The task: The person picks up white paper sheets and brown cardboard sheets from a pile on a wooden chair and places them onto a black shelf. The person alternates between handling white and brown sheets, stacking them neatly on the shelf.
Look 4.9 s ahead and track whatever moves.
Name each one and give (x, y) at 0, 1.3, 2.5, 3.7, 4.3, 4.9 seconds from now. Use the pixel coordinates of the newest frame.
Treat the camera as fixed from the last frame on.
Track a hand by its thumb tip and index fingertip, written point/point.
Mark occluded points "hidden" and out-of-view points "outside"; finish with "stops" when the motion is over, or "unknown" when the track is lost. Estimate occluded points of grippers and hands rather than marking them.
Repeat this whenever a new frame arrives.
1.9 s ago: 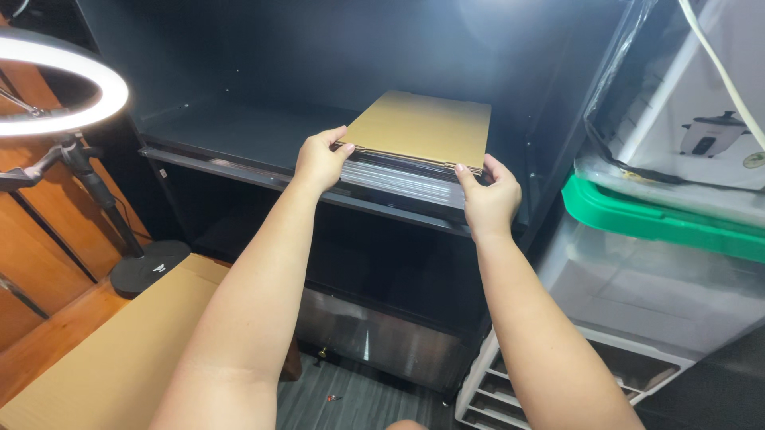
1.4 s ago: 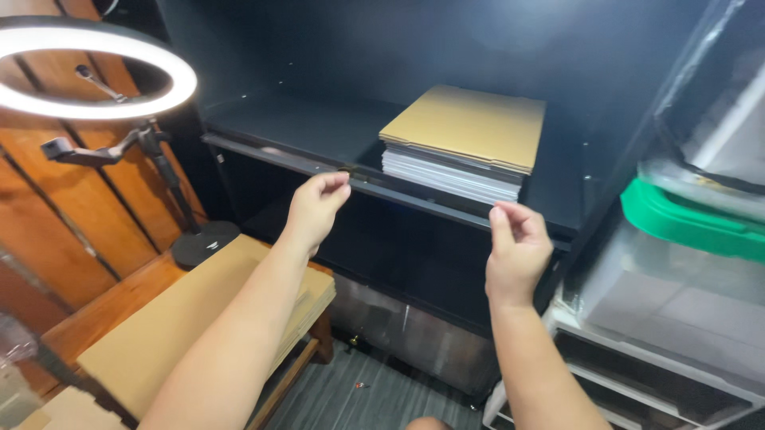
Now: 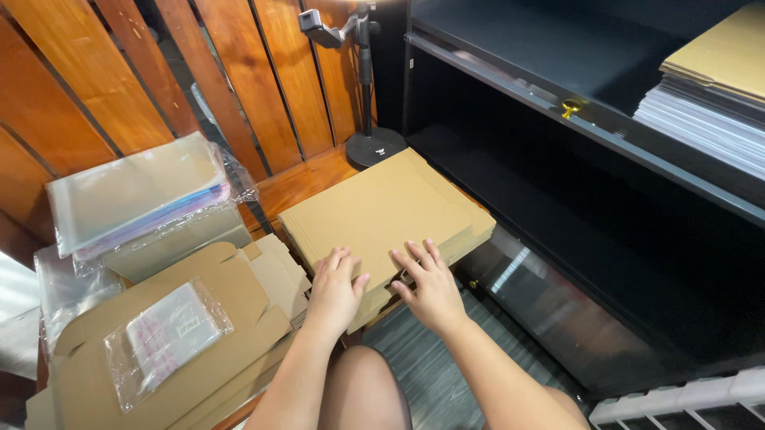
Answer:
left hand: (366, 273)/(359, 258) (376, 277)/(357, 251) (381, 299)/(355, 250) (362, 268)/(346, 246) (310, 236)/(283, 212) (308, 229)/(284, 210)
right hand: (395, 284)/(394, 254) (392, 284)/(394, 253) (393, 285)/(403, 249) (393, 286)/(402, 249) (393, 285)/(401, 248) (391, 290)/(404, 269)

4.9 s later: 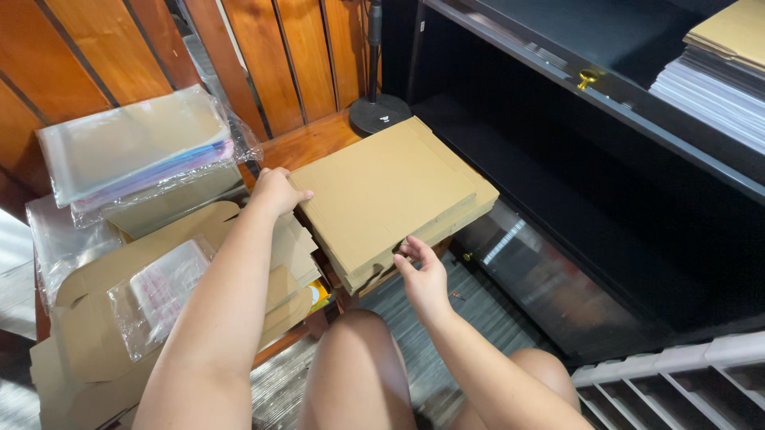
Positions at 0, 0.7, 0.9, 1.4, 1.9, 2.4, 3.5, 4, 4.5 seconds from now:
flat brown cardboard sheet: (385, 193) (393, 190) (399, 184) (410, 181) (407, 177) (406, 179) (596, 16) outside outside
left hand: (311, 195)/(287, 175) (321, 210)/(307, 209) (336, 219)/(324, 221) (359, 237)/(336, 225) (344, 218)/(337, 214) (346, 226)/(334, 212) (461, 86)/(445, 64) (647, 32)/(636, 10) (718, 4)/outside
right hand: (395, 258)/(409, 238) (425, 245)/(445, 226) (441, 239)/(457, 222) (459, 234)/(475, 224) (464, 231)/(473, 224) (464, 239)/(471, 224) (698, 127)/(720, 97) outside outside

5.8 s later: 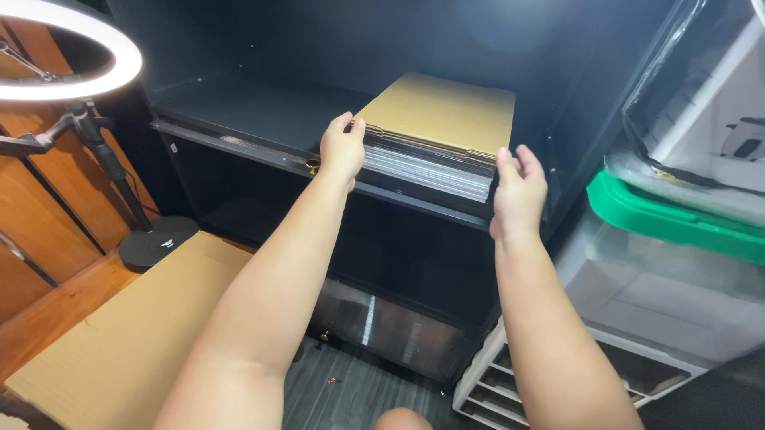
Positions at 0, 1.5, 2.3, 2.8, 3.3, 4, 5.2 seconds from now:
flat brown cardboard sheet: (442, 113) (292, 150) stops
flat brown cardboard sheet: (119, 346) (119, 346) (119, 346) (119, 346) (113, 347) (122, 347) (149, 329)
left hand: (359, 119)/(349, 115) (154, 412)/(140, 395) (174, 418)/(146, 390) (175, 420)/(148, 390) outside/(160, 397) (198, 412)/(184, 368) (139, 400)/(80, 400)
right hand: (501, 149)/(520, 147) (205, 384)/(200, 355) (208, 385)/(203, 353) (210, 385)/(203, 352) (207, 398)/(209, 387) (202, 398)/(210, 399) (255, 369)/(275, 326)

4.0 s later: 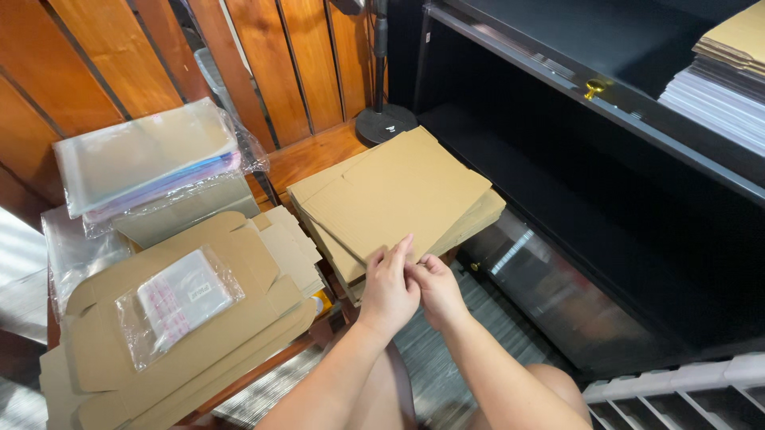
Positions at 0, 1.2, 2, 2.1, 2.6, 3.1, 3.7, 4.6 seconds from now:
flat brown cardboard sheet: (397, 197) (408, 191) (408, 192) (409, 191) (412, 157) (541, 71) outside outside
left hand: (407, 273)/(410, 235) (367, 243)/(331, 223) (365, 243)/(336, 229) (363, 240)/(337, 227) (358, 216)/(329, 202) (452, 138)/(417, 104) (683, 31)/outside (753, 37)/(727, 9)
right hand: (405, 264)/(410, 268) (452, 263)/(476, 235) (468, 250)/(472, 234) (470, 250)/(475, 233) (486, 218)/(493, 196) (677, 136)/(691, 107) outside outside

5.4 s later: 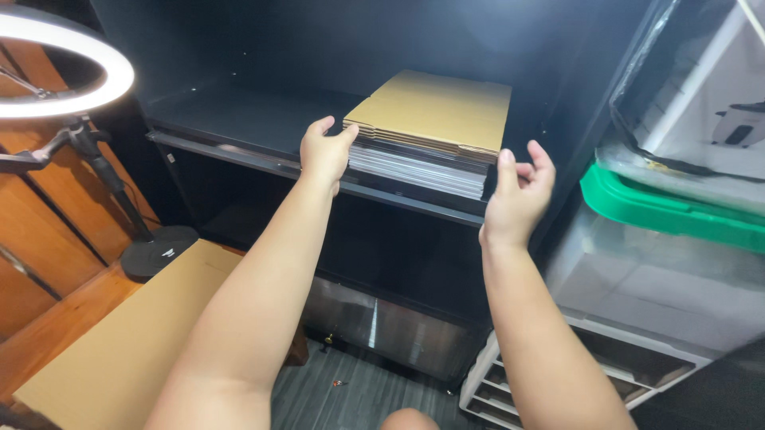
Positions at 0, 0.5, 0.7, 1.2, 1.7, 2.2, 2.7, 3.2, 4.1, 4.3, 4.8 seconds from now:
flat brown cardboard sheet: (126, 344) (126, 344) (126, 344) (126, 344) (126, 344) (126, 344) (126, 344) (69, 382) (117, 354) (131, 351) (138, 348)
left hand: (359, 128)/(332, 121) (238, 317)/(215, 296) (154, 402)/(140, 386) (167, 417)/(154, 403) (169, 420)/(154, 407) (163, 425)/(149, 409) (134, 401)/(125, 391) (25, 394)/(14, 389) (127, 428)/outside outside (162, 420)/(116, 412)
right hand: (505, 154)/(533, 146) (380, 268)/(383, 259) (321, 319)/(319, 314) (206, 400)/(197, 376) (192, 421)/(182, 388) (186, 419)/(184, 389) (200, 410)/(204, 383) outside/(185, 413) (270, 348)/(280, 324) (280, 335)/(287, 316) (263, 358)/(277, 316)

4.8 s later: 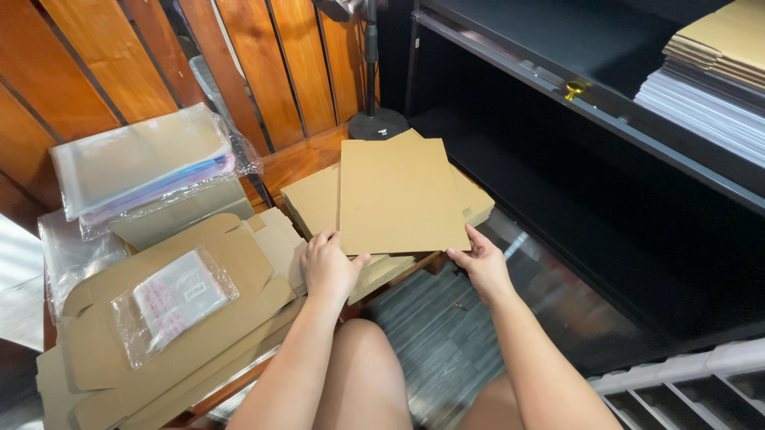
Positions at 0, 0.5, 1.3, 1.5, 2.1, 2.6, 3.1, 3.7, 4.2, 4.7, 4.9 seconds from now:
flat brown cardboard sheet: (399, 193) (400, 177) (572, 24) outside outside outside outside outside stops
left hand: (366, 256)/(339, 235) (361, 236)/(332, 218) (484, 93)/(434, 65) (580, 56)/(528, 26) (731, 18)/outside (732, 22)/outside (722, 32)/(693, 14) (573, 159)/(561, 139) (357, 252)/(353, 236) (358, 265)/(349, 248) (368, 274)/(350, 250)
right hand: (447, 250)/(467, 222) (469, 228)/(474, 211) (685, 118)/(712, 81) outside outside outside outside outside (514, 230)/(513, 229) (408, 254)/(409, 237) (392, 258)/(396, 237)

